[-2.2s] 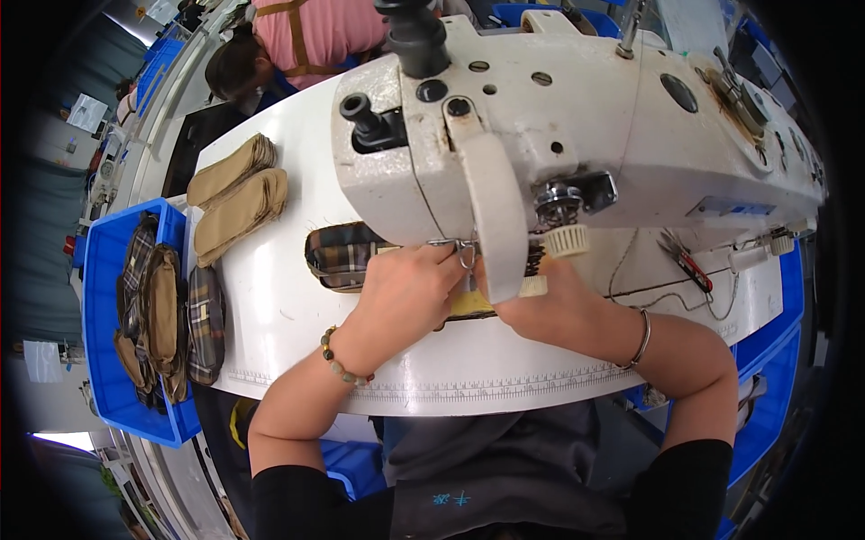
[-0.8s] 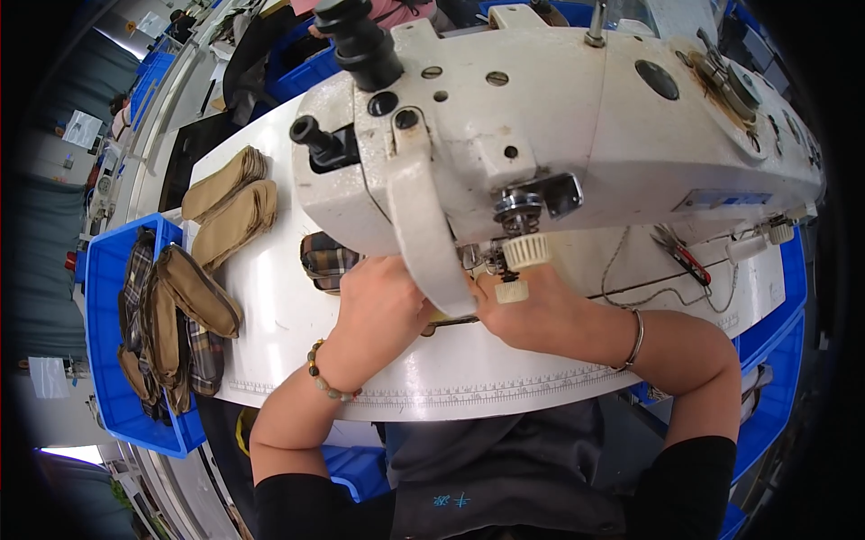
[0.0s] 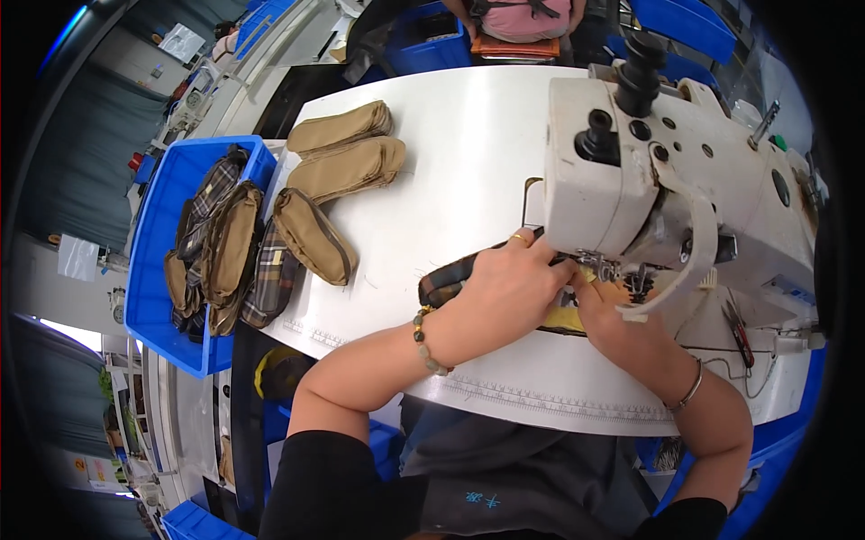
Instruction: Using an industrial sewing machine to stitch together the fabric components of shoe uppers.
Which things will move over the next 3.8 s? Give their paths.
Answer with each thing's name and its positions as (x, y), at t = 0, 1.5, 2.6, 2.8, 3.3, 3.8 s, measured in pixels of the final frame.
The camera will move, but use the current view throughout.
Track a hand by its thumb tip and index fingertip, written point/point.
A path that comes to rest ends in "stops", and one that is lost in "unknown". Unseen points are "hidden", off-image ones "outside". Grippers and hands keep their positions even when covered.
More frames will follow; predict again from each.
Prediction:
plaid fabric shoe upper with tan lining: (476, 271) (491, 335) (513, 329) (513, 328) (509, 338) (507, 340)
left hand: (547, 291)/(561, 272) (533, 285)/(534, 279) (544, 273)/(531, 279) (541, 263)/(524, 277) (543, 297)/(554, 285) (530, 283)/(537, 279)
right hand: (590, 292)/(581, 276) (560, 322)/(555, 303) (564, 310)/(562, 295) (559, 304)/(559, 290) (567, 325)/(563, 306) (550, 338)/(551, 320)

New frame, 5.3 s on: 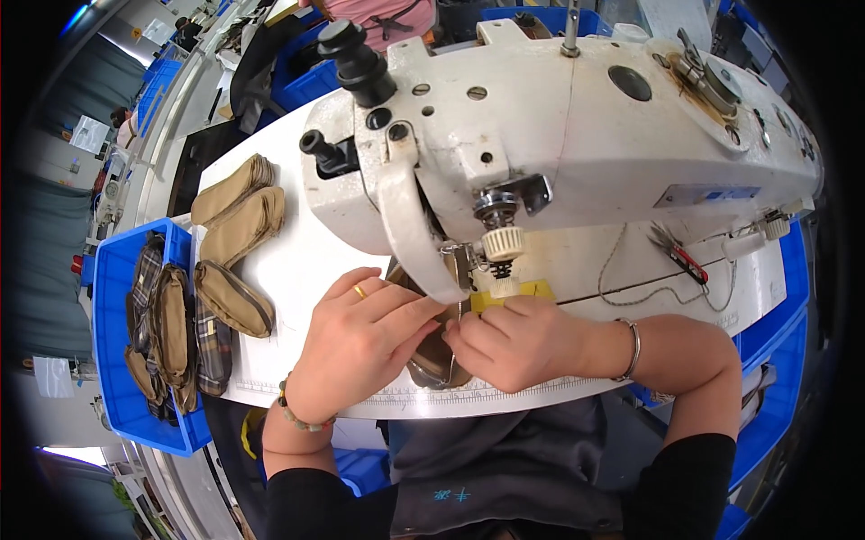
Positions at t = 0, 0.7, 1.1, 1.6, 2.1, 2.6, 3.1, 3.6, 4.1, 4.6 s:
plaid fabric shoe upper with tan lining: (432, 331) (438, 319) (448, 295) (449, 291) (447, 276) (448, 308) (416, 282) (430, 283) (429, 272) (440, 271)
left hand: (432, 330)/(438, 317) (422, 315)/(441, 299) (444, 341)/(463, 315) (447, 343)/(466, 313) (443, 316)/(447, 310) (443, 297)/(455, 283) (424, 400)/(452, 398) outside (439, 473)/(470, 483) (444, 330)/(454, 296)
right hand: (471, 345)/(480, 338) (469, 364)/(470, 349) (490, 387)/(490, 367) (489, 386)/(492, 366) (487, 351)/(489, 334) (487, 343)/(482, 321) (484, 334)/(487, 325) (479, 331)/(472, 307) (481, 336)/(474, 306) (484, 339)/(483, 321)

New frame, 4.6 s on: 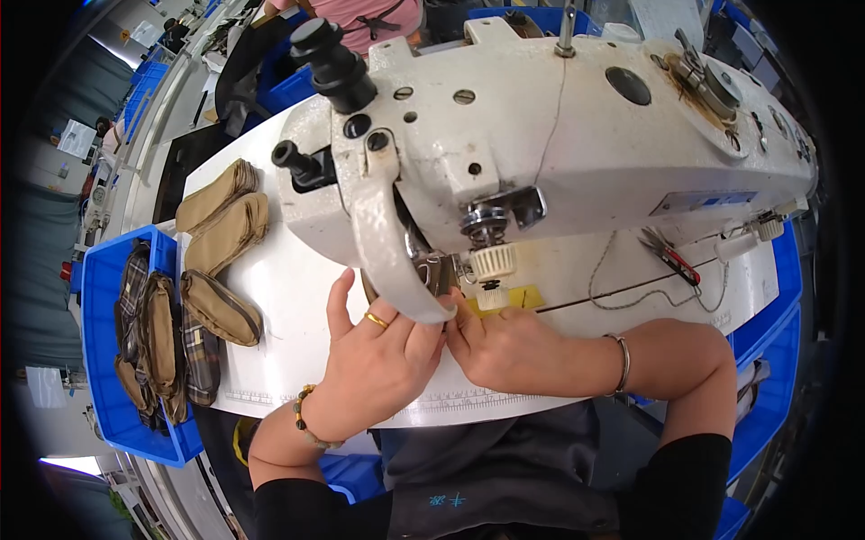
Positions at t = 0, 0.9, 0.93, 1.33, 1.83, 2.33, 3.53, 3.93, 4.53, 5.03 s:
plaid fabric shoe upper with tan lining: (430, 277) (445, 279) (446, 279) (400, 268) (405, 279) (410, 290) (338, 266) (340, 267) (393, 261) (355, 222)
left hand: (435, 337)/(444, 303) (436, 322)/(443, 306) (436, 323)/(444, 306) (439, 327)/(451, 313) (437, 308)/(441, 299) (414, 286)/(426, 269) (427, 286)/(425, 284) (430, 292)/(425, 283) (415, 290)/(426, 269) (414, 289)/(427, 269)
right hand: (475, 345)/(474, 327) (480, 362)/(471, 335) (479, 362)/(470, 335) (480, 362)/(468, 336) (475, 347)/(460, 324) (475, 329)/(453, 297) (468, 314)/(459, 299) (470, 309)/(461, 300) (480, 289)/(494, 284) (463, 281)/(468, 270)

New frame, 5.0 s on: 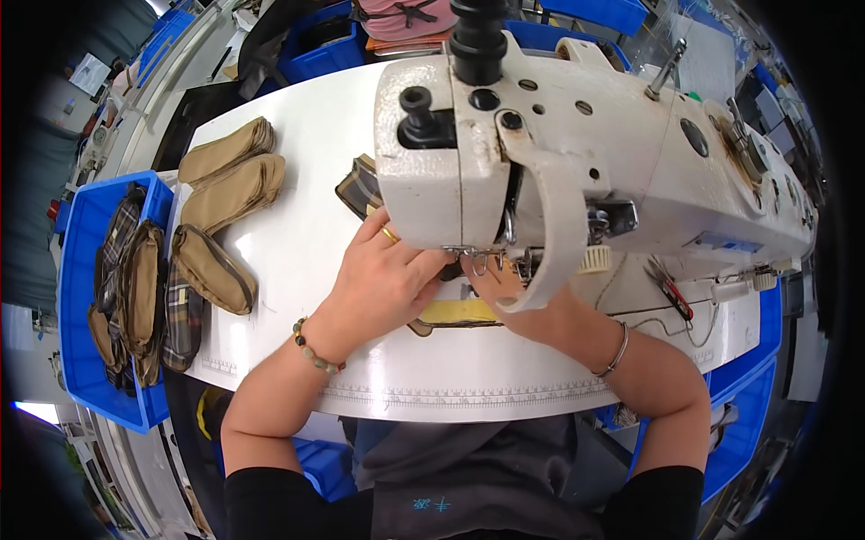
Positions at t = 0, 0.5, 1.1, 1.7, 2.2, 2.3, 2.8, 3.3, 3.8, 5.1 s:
plaid fabric shoe upper with tan lining: (374, 202) (385, 211) (380, 210) (383, 213) (361, 235) (358, 240) (355, 244) (349, 248) (353, 236) (350, 259)
right hand: (472, 281)/(478, 271) (477, 282)/(473, 276) (475, 276)/(473, 270) (483, 281)/(479, 275) (483, 292)/(483, 286) (483, 295)/(485, 291) (469, 296)/(462, 287) (472, 298)/(472, 293) (467, 286)/(484, 282) (479, 305)/(466, 294)

